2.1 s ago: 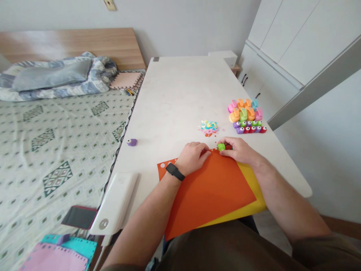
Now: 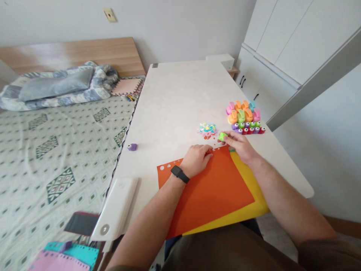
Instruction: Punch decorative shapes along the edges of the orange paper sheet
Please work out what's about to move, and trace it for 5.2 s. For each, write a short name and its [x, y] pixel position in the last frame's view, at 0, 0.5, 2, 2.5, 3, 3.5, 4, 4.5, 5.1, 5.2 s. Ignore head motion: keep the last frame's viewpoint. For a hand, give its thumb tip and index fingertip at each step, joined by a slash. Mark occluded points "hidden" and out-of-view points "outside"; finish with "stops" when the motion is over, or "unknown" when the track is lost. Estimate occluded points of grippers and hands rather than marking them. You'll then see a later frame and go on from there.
right hand: [223, 137]/[220, 136] [224, 135]/[219, 139] [222, 133]/[218, 133] [223, 132]/[219, 132] [224, 132]/[221, 132] [226, 133]/[222, 133] [231, 132]/[227, 133] stops

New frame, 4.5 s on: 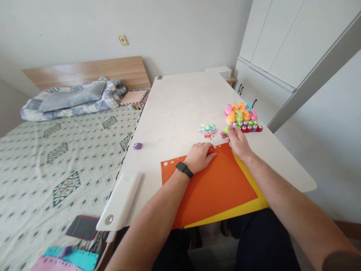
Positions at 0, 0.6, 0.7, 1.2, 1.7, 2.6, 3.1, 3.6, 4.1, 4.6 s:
small green craft punch: [227, 130] [226, 130] [226, 129] [227, 130] [228, 129] [224, 132] [220, 135] stops
right hand: [229, 128]/[226, 131] [229, 128]/[225, 131] [229, 128]/[226, 131] [230, 128]/[227, 130] [230, 128]/[227, 131] [221, 135]/[223, 130] [220, 137]/[221, 132] [220, 136]/[219, 133] [221, 134]/[221, 132] [223, 131]/[223, 134]

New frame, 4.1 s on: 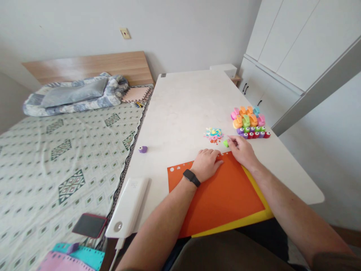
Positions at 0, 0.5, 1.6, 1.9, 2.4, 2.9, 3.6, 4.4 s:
small green craft punch: [226, 143] [227, 143] [225, 142] [225, 142] [227, 143] [225, 139] [228, 138] [231, 133]
right hand: [228, 141]/[228, 137] [231, 139]/[231, 140] [228, 141]/[226, 145] [227, 141]/[227, 145] [228, 141]/[227, 146] [226, 142]/[225, 144] [227, 142]/[226, 143] [230, 138]/[226, 136]

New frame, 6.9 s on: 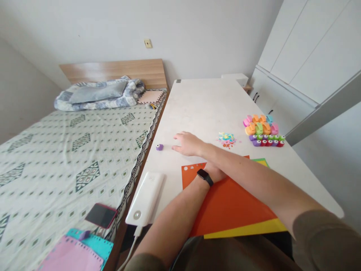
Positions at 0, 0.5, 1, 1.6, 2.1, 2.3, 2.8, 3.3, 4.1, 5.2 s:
small purple craft punch: [160, 147] [159, 147] [199, 133] [245, 151] [247, 151] [246, 152] [247, 152] [247, 151] [249, 150] [244, 155]
right hand: [171, 148]/[174, 141] [158, 150]/[160, 147] [198, 135]/[198, 132] [246, 158]/[239, 148] [248, 158]/[242, 148] [247, 158]/[241, 148] [248, 158]/[242, 148] [248, 157]/[242, 148] [250, 156]/[244, 147] [246, 162]/[238, 154]

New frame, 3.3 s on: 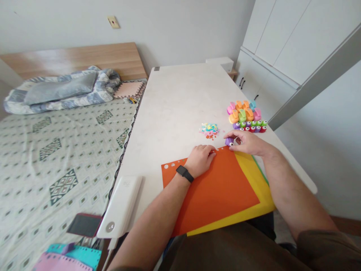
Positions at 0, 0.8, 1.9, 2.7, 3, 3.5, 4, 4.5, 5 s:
left hand: [215, 154]/[215, 152] [215, 154]/[215, 152] [215, 154]/[216, 152] [214, 154]/[216, 152] [215, 154]/[216, 152] [224, 156]/[219, 147] [233, 156]/[225, 147] stops
right hand: [230, 149]/[224, 139] [232, 147]/[226, 138] [228, 153]/[220, 146] [226, 153]/[222, 146] [226, 152]/[222, 147] [227, 152]/[222, 147] [227, 153]/[223, 148] [226, 155]/[222, 149] [225, 155]/[222, 149]

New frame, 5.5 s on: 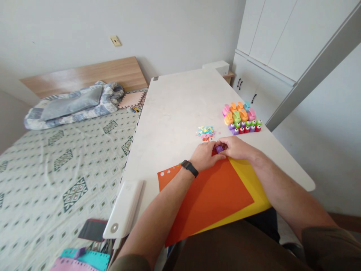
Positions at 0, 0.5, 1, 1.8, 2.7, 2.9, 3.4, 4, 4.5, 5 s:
small purple craft punch: [219, 148] [219, 149] [218, 148] [220, 137] [219, 137] [219, 137] [219, 136] [221, 135] [223, 134] [216, 136]
left hand: [226, 157]/[219, 150] [225, 157]/[219, 150] [225, 157]/[219, 146] [214, 154]/[215, 149] [209, 162]/[214, 162] [208, 162]/[214, 162] [216, 160]/[214, 160] [214, 156]/[213, 154] stops
right hand: [221, 156]/[217, 151] [220, 156]/[217, 152] [220, 154]/[213, 148] [220, 132]/[217, 139] [219, 131]/[218, 138] [219, 131]/[218, 138] [219, 131]/[217, 138] [221, 128]/[219, 138] [223, 126]/[220, 137] [214, 133]/[218, 135]

